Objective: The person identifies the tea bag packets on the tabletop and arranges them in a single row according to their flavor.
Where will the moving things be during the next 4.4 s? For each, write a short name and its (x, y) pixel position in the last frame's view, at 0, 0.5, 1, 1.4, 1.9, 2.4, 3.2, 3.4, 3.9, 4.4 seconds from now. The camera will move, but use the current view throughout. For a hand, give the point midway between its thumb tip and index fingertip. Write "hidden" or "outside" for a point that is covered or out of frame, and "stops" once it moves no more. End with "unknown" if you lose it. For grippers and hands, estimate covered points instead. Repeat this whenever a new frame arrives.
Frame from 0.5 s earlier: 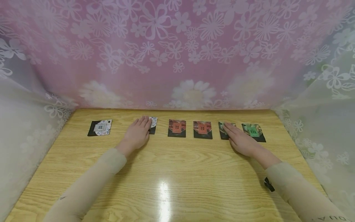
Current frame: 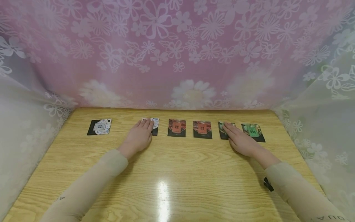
white and black tea packet: (99, 126) (99, 126) (99, 126) (99, 126) (99, 127) (100, 128) (114, 131) stops

